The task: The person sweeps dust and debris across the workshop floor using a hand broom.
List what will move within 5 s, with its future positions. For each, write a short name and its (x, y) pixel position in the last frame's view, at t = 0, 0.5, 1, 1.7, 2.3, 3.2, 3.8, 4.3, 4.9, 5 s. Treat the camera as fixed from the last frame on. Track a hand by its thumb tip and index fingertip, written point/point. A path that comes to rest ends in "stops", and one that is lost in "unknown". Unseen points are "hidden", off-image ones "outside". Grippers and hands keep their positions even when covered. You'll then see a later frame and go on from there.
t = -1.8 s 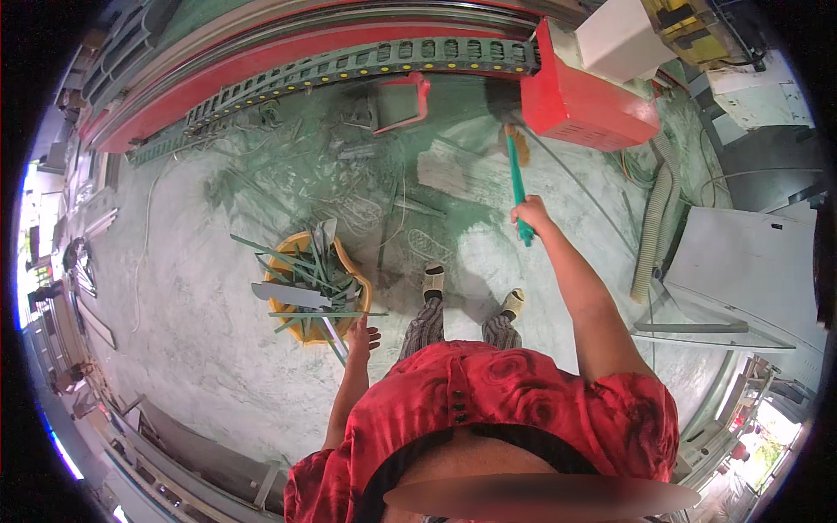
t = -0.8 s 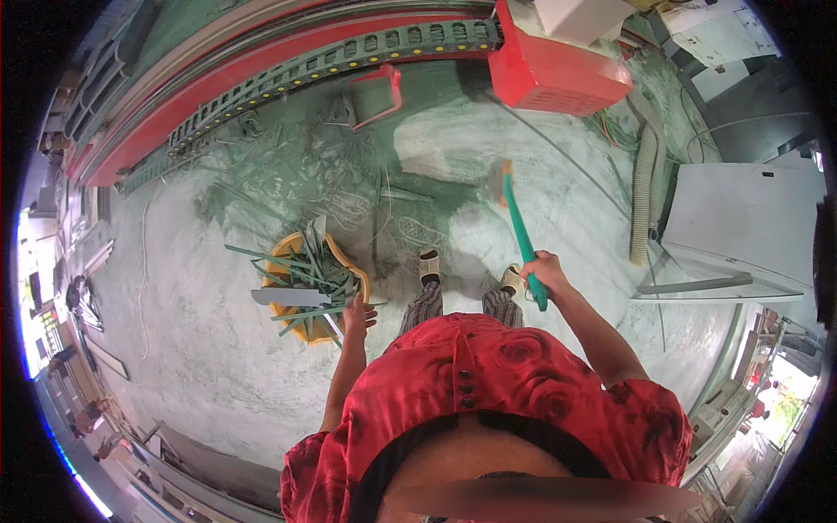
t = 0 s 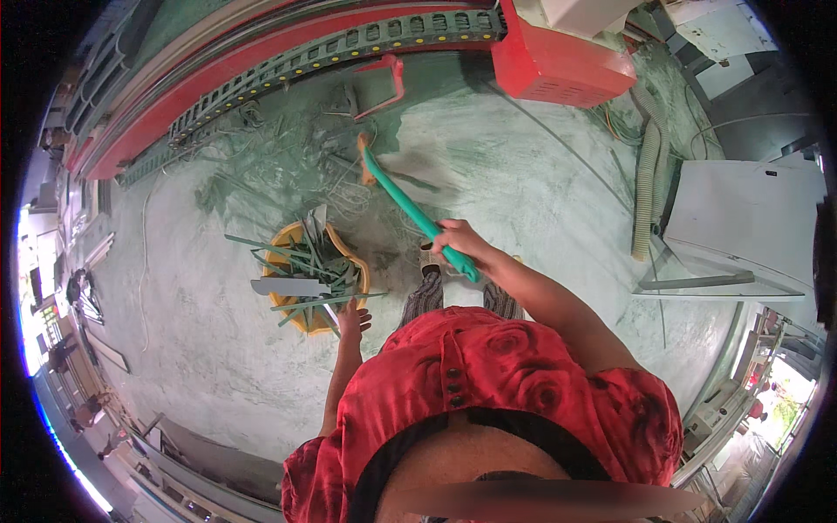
broom with green handle: (409, 209) (516, 197) (433, 200) (534, 139) (448, 130) (450, 100) (497, 89) (445, 108) (509, 112) (496, 116)
left hand: (353, 298)/(357, 302) (358, 292)/(363, 297) (357, 294)/(360, 298) (373, 293)/(379, 298) (406, 290)/(413, 295) (427, 314)/(434, 317) (422, 300)/(429, 303) stops
right hand: (439, 247)/(438, 240) (520, 239)/(524, 224) (464, 245)/(460, 232) (520, 161)/(523, 159) (491, 155)/(485, 149) (464, 131)/(467, 120) (510, 124)/(511, 116) (479, 133)/(473, 119) (517, 145)/(520, 140) (512, 149)/(515, 143)

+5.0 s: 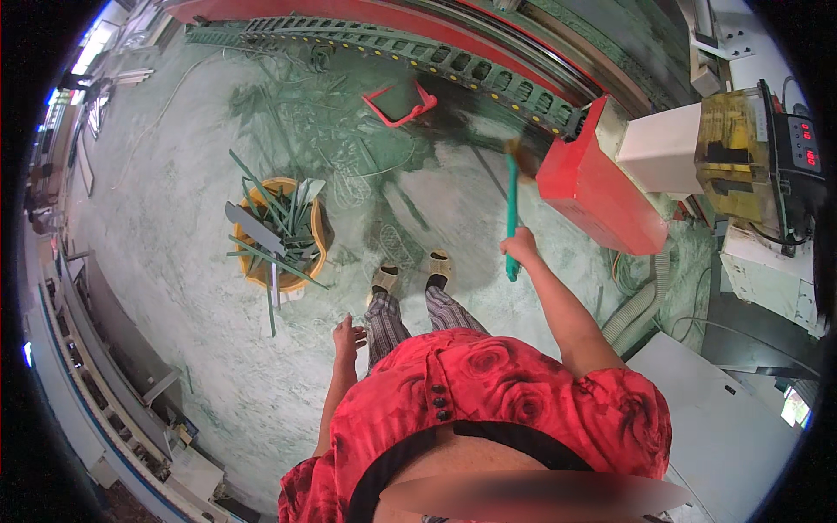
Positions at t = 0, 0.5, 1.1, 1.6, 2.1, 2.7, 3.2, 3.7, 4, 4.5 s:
broom with green handle: (513, 208) (478, 203) (511, 198) (487, 207) (479, 204) (476, 225) (446, 233) (453, 276) (413, 322) (380, 366)
left hand: (348, 316)/(354, 321) (349, 308)/(355, 314) (350, 324)/(356, 329) (349, 317)/(355, 322) (351, 317)/(356, 321) (354, 316)/(358, 321) (356, 310)/(361, 313) (356, 351)/(363, 354) (364, 368)/(372, 370) (384, 417)/(393, 417)
right hand: (506, 245)/(513, 241) (505, 266)/(507, 250) (503, 232)/(509, 226) (504, 267)/(508, 254) (479, 246)/(487, 240) (512, 277)/(506, 259) (478, 260)/(478, 261) (514, 297)/(497, 285) (471, 319)/(454, 313) (411, 356)/(407, 350)

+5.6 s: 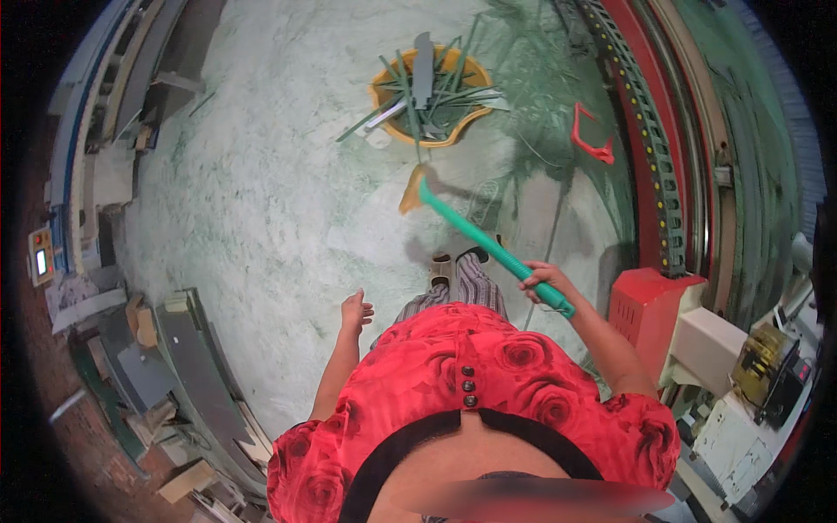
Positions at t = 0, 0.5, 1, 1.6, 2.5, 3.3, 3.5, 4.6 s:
broom with green handle: (484, 241) (368, 247) (503, 206) (479, 266) (577, 200) (573, 247) (596, 211) (558, 161)
left hand: (360, 290)/(364, 298) (340, 332)/(344, 338) (351, 297)/(357, 305) (499, 262)/(496, 270) (598, 217)/(596, 219) (595, 249)/(596, 254) (614, 222)/(616, 226) (572, 167)/(568, 172)
right hand: (530, 277)/(519, 268) (395, 261)/(394, 256) (538, 237)/(532, 228) (531, 309)/(522, 291) (602, 249)/(598, 230) (616, 272)/(607, 260) (624, 252)/(619, 236) (599, 183)/(592, 175)

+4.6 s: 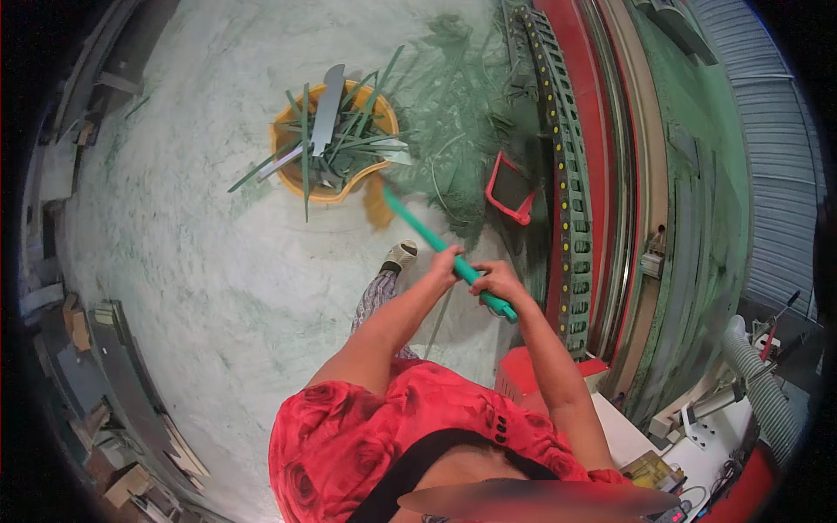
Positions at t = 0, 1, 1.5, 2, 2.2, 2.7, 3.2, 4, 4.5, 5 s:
broom with green handle: (439, 246) (482, 239) (474, 317) (450, 314) (432, 317) (376, 305) (383, 287) (326, 274) (300, 207) (319, 184)
left hand: (460, 247)/(457, 250) (499, 254)/(493, 262) (321, 314)/(315, 310) (251, 358)/(247, 355) (221, 335)/(217, 330) (173, 300)/(170, 292) (195, 286)/(193, 277) (166, 246)/(167, 242) (145, 205)/(147, 196) (140, 131)/(142, 122)
right hand: (475, 286)/(472, 271) (509, 301)/(508, 280) (494, 334)/(487, 330) (454, 332)/(452, 329) (433, 333)/(433, 330) (364, 324)/(369, 323) (374, 307)/(376, 308) (310, 301)/(326, 294) (293, 219)/(299, 218) (316, 172)/(322, 178)

